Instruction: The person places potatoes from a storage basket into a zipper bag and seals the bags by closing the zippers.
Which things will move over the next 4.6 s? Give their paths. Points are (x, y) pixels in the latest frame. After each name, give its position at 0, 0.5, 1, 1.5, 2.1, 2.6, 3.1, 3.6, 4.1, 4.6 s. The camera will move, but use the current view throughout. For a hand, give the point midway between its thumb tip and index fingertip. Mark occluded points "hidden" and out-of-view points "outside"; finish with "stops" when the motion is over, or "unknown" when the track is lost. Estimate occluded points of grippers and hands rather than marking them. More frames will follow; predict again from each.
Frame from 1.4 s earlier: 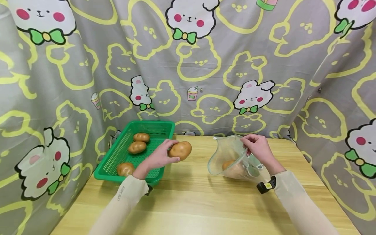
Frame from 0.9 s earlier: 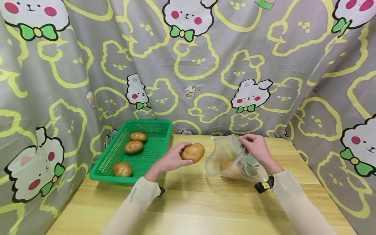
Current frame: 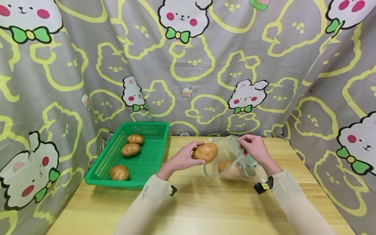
brown potato: (206, 153) (209, 154) (217, 155) (218, 151) (220, 148) (230, 156) stops
left hand: (206, 153) (209, 153) (217, 153) (218, 150) (220, 147) (216, 147) (195, 137) (167, 135) (151, 145) (142, 147)

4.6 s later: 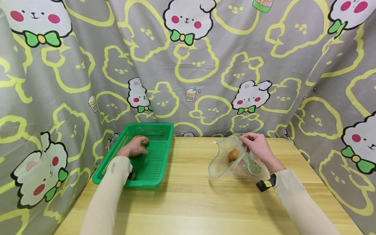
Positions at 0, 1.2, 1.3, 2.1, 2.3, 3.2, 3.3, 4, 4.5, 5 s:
brown potato: hidden (138, 149) (140, 151) (146, 154) (148, 153) (151, 141) (152, 139) (166, 133) (178, 134) (190, 138)
left hand: (148, 147) (140, 148) (141, 148) (148, 153) (149, 154) (153, 143) (155, 141) (170, 132) (180, 132) (191, 137)

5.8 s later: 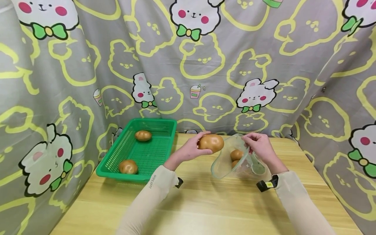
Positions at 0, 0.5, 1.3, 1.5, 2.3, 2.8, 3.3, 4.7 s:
brown potato: (211, 144) (218, 149) (229, 157) (227, 158) (231, 163) stops
left hand: (212, 143) (219, 148) (229, 157) (227, 158) (226, 162) (206, 157) (172, 154) (133, 164)

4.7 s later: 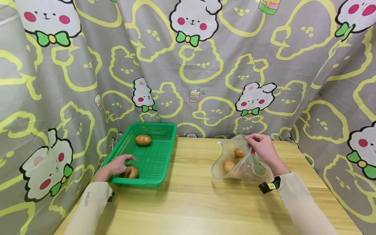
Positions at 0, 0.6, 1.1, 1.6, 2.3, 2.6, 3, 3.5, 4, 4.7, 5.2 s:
brown potato: (129, 172) (131, 172) (133, 171) (136, 167) (138, 165) (140, 164) (141, 160) (144, 150) (159, 146) (184, 151) (199, 156)
left hand: (133, 167) (135, 168) (136, 168) (139, 164) (139, 162) (140, 162) (140, 159) (145, 151) (162, 147) (187, 151) (202, 156)

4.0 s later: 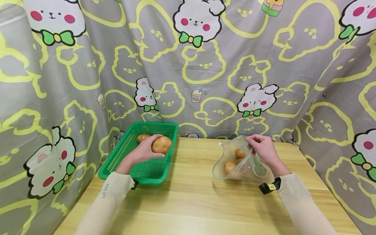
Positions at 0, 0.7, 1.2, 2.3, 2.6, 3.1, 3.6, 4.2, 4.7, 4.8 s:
brown potato: (162, 146) (186, 150) (200, 156) (223, 159) (227, 160) (232, 156) (235, 154) (242, 160) stops
left hand: (164, 146) (189, 151) (203, 156) (223, 158) (228, 159) (233, 156) (233, 155) (226, 152) (203, 139) (198, 137)

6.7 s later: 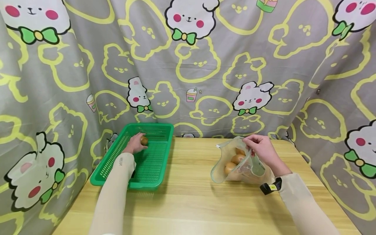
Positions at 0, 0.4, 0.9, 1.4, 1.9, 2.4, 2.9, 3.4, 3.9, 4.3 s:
brown potato: (140, 140) (141, 141) (145, 145) (148, 146) (150, 148) (151, 149) (153, 150) (154, 147) (155, 137) (161, 132)
left hand: (145, 141) (145, 142) (144, 143) (146, 146) (148, 148) (150, 148) (152, 151) (154, 150) (155, 139) (163, 133)

